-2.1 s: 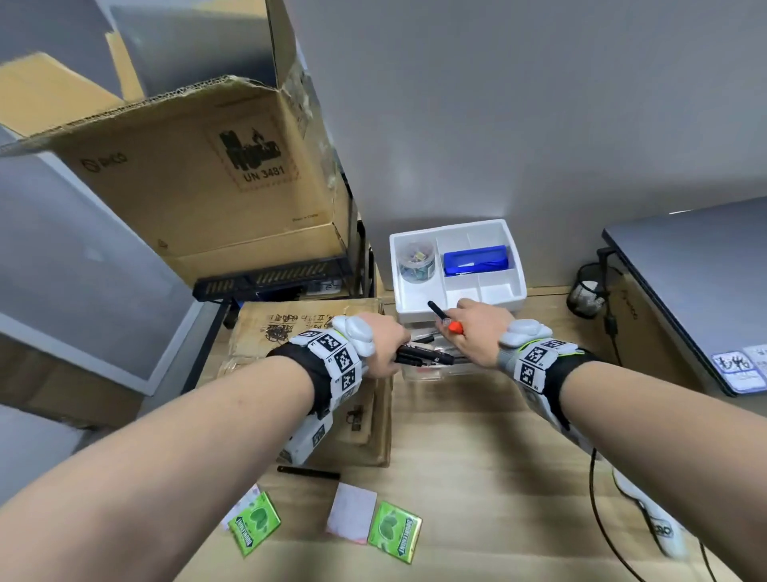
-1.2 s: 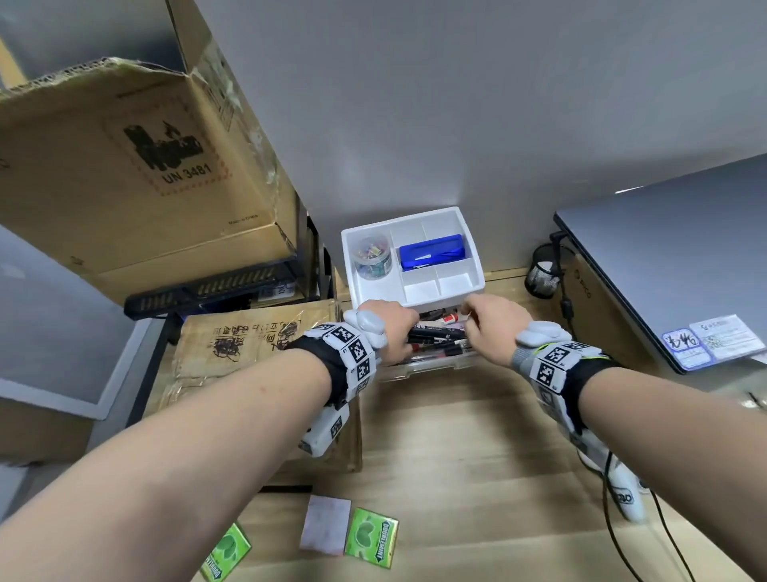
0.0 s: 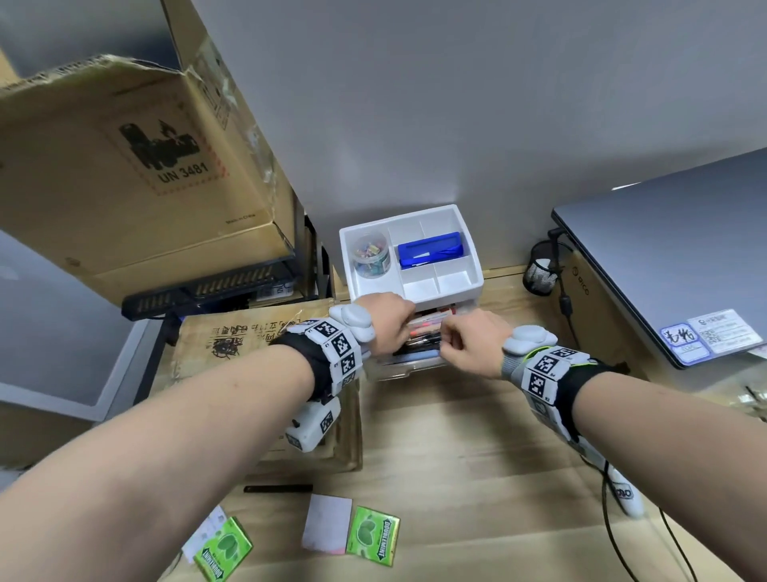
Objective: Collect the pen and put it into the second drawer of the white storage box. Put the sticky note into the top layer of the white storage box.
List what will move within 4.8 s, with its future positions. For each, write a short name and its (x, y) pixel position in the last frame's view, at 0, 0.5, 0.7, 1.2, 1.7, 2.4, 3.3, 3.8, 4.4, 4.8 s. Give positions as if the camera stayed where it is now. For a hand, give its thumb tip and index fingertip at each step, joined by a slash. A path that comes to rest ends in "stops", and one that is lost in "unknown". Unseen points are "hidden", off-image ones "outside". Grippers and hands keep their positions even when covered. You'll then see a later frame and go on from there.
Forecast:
clear plastic drawer: (419, 355) (409, 359) (410, 360) (415, 347) (414, 321) stops
pink-edged sticky note pad: (327, 523) (327, 523) (327, 523) (327, 523) (327, 523) (327, 523) (313, 532) (305, 537) (303, 540) (309, 539)
white patterned sticky note pad: (205, 532) (205, 532) (205, 532) (205, 532) (205, 532) (205, 532) (205, 532) (215, 533) (227, 534) (235, 534)
left hand: (406, 323)/(403, 319) (355, 309)/(343, 303) (353, 309)/(343, 302) (358, 291)/(337, 292) (352, 296)/(347, 301) (353, 299)/(342, 300) (347, 551)/(340, 534) (200, 544)/(209, 515) (222, 544)/(217, 507) (244, 544)/(218, 536)
right hand: (445, 348)/(451, 348) (413, 376)/(403, 354) (428, 369)/(424, 351) (426, 382)/(415, 358) (417, 353)/(414, 327) (410, 365)/(413, 345) (365, 519)/(374, 507) (320, 559)/(332, 518) (315, 560)/(324, 515) (325, 528)/(326, 513)

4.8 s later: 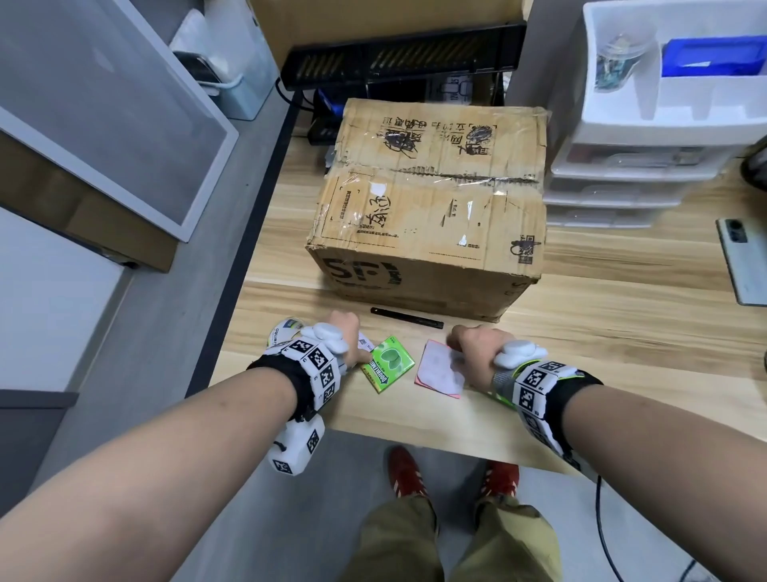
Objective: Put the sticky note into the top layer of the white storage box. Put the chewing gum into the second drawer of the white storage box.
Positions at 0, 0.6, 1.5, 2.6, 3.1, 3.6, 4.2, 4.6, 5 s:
pink-edged sticky note pad: (440, 367) (457, 370) (640, 359) (688, 18) (633, 53) hidden hidden hidden hidden
white patterned sticky note pad: (364, 344) (387, 350) (603, 360) (636, 82) (598, 104) (602, 103) (608, 97) (613, 100) (613, 100)
green chewing gum pack: (388, 364) (388, 364) (388, 364) (388, 364) (388, 364) (388, 364) (388, 364) (388, 364) (406, 366)
left hand: (371, 355)/(348, 341) (377, 341)/(381, 332) (591, 335)/(597, 324) (618, 90)/(607, 77) (598, 97)/(590, 83) (604, 100)/(588, 86) (613, 120)/(594, 82) (646, 205)/(647, 175) (617, 344)/(608, 335)
right hand: (459, 362)/(458, 350) (477, 359)/(465, 354) (637, 342)/(607, 337) (685, 45)/(671, 30) (640, 69)/(624, 75) (629, 91)/(619, 89) (632, 110)/(634, 100) (651, 185)/(644, 171) (593, 335)/(592, 342)

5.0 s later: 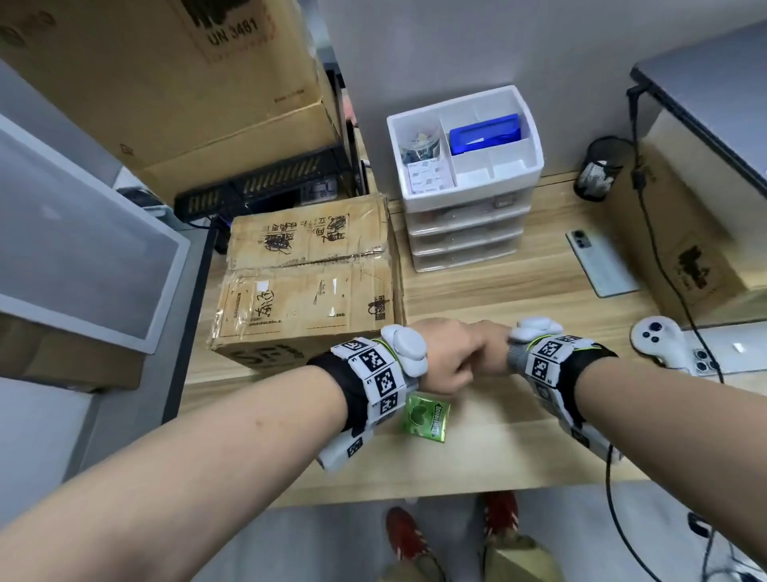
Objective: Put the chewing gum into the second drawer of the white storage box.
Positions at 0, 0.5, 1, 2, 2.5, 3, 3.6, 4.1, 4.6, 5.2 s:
clear plastic drawer: (466, 239) (466, 239) (466, 239) (466, 239) (466, 239) (466, 239) (468, 234) (475, 255) (465, 252) (465, 252)
green chewing gum pack: (340, 423) (348, 423) (339, 424) (507, 393) (501, 281) (481, 225) (472, 222) (471, 267) (456, 240) (449, 249)
green chewing gum pack: (425, 418) (420, 414) (408, 415) (514, 384) (510, 295) (489, 247) (476, 243) (483, 287) (481, 231) (463, 239)
left hand: (468, 365)/(468, 357) (336, 435)/(333, 413) (311, 442)/(319, 406) (495, 411)/(494, 378) (469, 266)/(470, 224) (425, 208)/(413, 163) (428, 213)/(407, 154) (419, 217)/(412, 147) (412, 207)/(409, 158) (415, 210)/(408, 149)
right hand: (469, 358)/(472, 364) (423, 445)/(433, 399) (415, 441)/(407, 399) (520, 387)/(512, 376) (504, 289)/(504, 283) (490, 242)/(482, 231) (472, 243)/(468, 233) (474, 285)/(473, 276) (466, 233)/(482, 242) (465, 243)/(470, 251)

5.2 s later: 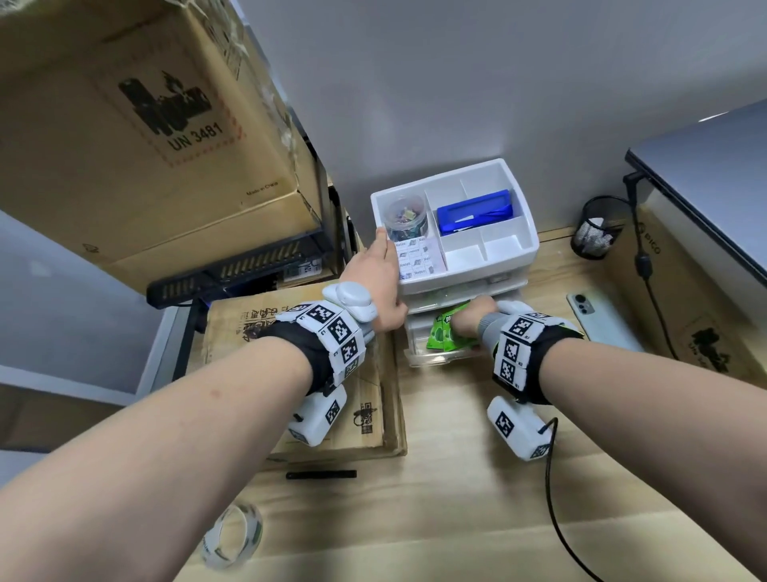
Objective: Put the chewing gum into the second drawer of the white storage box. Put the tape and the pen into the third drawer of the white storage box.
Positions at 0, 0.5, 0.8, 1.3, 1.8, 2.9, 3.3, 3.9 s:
clear plastic drawer: (455, 338) (455, 338) (455, 338) (455, 338) (467, 335) (464, 312) stops
green chewing gum pack: (457, 319) (477, 322) (475, 322) (477, 320) (479, 318) hidden hidden hidden
left hand: (403, 301)/(393, 235) (403, 299)/(390, 234) (404, 302)/(392, 234) (403, 304)/(391, 235) (403, 305)/(394, 236) (402, 307)/(390, 239) (406, 321)/(389, 255) (267, 402)/(272, 368)
right hand: (460, 324)/(465, 331) (476, 324)/(479, 323) (484, 324)/(490, 324) (444, 331)/(453, 332) (437, 351)/(446, 353) (439, 349)/(447, 327) (444, 365)/(457, 364) (409, 496)/(431, 480)

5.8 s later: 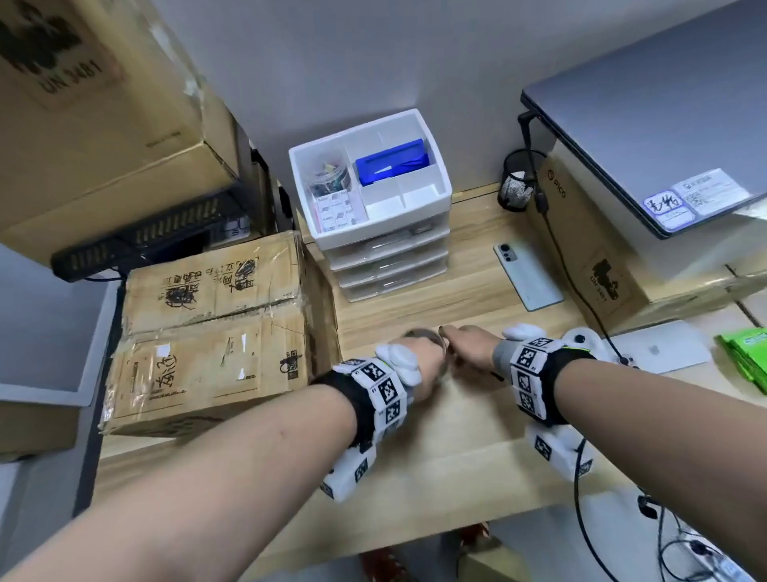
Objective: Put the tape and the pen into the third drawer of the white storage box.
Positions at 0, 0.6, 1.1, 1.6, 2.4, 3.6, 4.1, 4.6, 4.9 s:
clear plastic drawer: (395, 284) (395, 284) (397, 280) (402, 302) stops
roll of clear tape: (424, 348) (402, 289) (392, 288) (403, 317) (383, 296) (370, 296) stops
slim black pen: hidden (427, 300) (417, 296) (428, 322) (411, 280) (410, 307) (415, 282) (409, 287) (409, 286)
left hand: (427, 372)/(429, 366) (362, 232)/(353, 230) (318, 212)/(304, 185) (321, 215)/(299, 179) stops
right hand: (441, 330)/(449, 356) (414, 304)/(405, 283) (400, 305)/(398, 297) (416, 333)/(411, 319) (388, 274)/(404, 297) (406, 294)/(399, 298) (410, 290)/(413, 284) (418, 295)/(420, 288) (396, 324)/(402, 331)

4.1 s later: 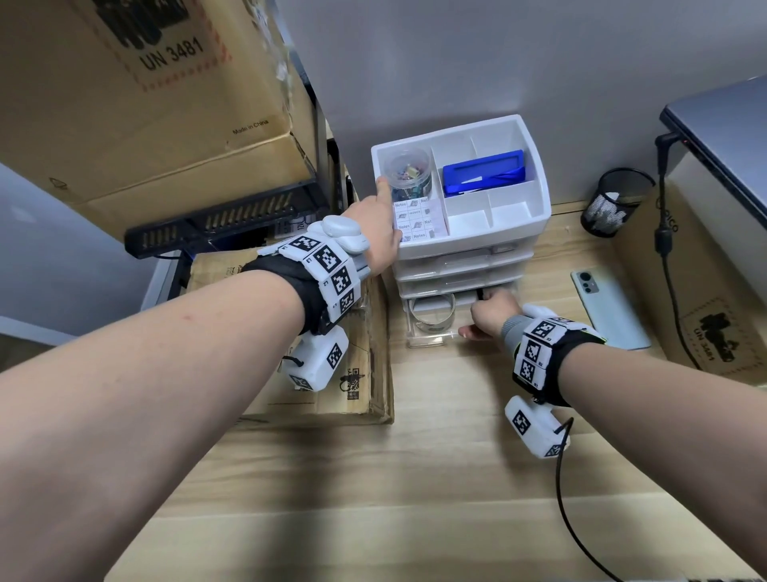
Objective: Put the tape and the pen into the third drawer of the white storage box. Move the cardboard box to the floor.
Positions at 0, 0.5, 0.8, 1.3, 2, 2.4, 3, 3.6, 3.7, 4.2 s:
clear plastic drawer: (460, 319) (460, 319) (464, 319) (461, 301) (459, 297) (457, 300) hidden hidden hidden (427, 323)
taped brown cardboard box: (291, 334) (291, 334) (291, 334) (291, 334) (291, 334) (291, 334) (278, 342) (279, 378) (282, 385) (281, 387)
left hand: (396, 228)/(381, 178) (396, 228)/(381, 176) (394, 226)/(380, 175) (394, 226)/(381, 179) (395, 227)/(383, 180) (394, 228)/(383, 183) (209, 293)/(197, 285) (161, 349)/(177, 396) (159, 360)/(183, 407) (188, 366)/(198, 379)
right hand: (475, 311)/(478, 305) (484, 318)/(486, 310) (457, 347)/(461, 355) (444, 326)/(446, 305) (437, 320)/(442, 307) (437, 329)/(444, 304) (375, 287)/(380, 320) (338, 310)/(351, 344) (341, 312)/(351, 346) (325, 321)/(334, 347)

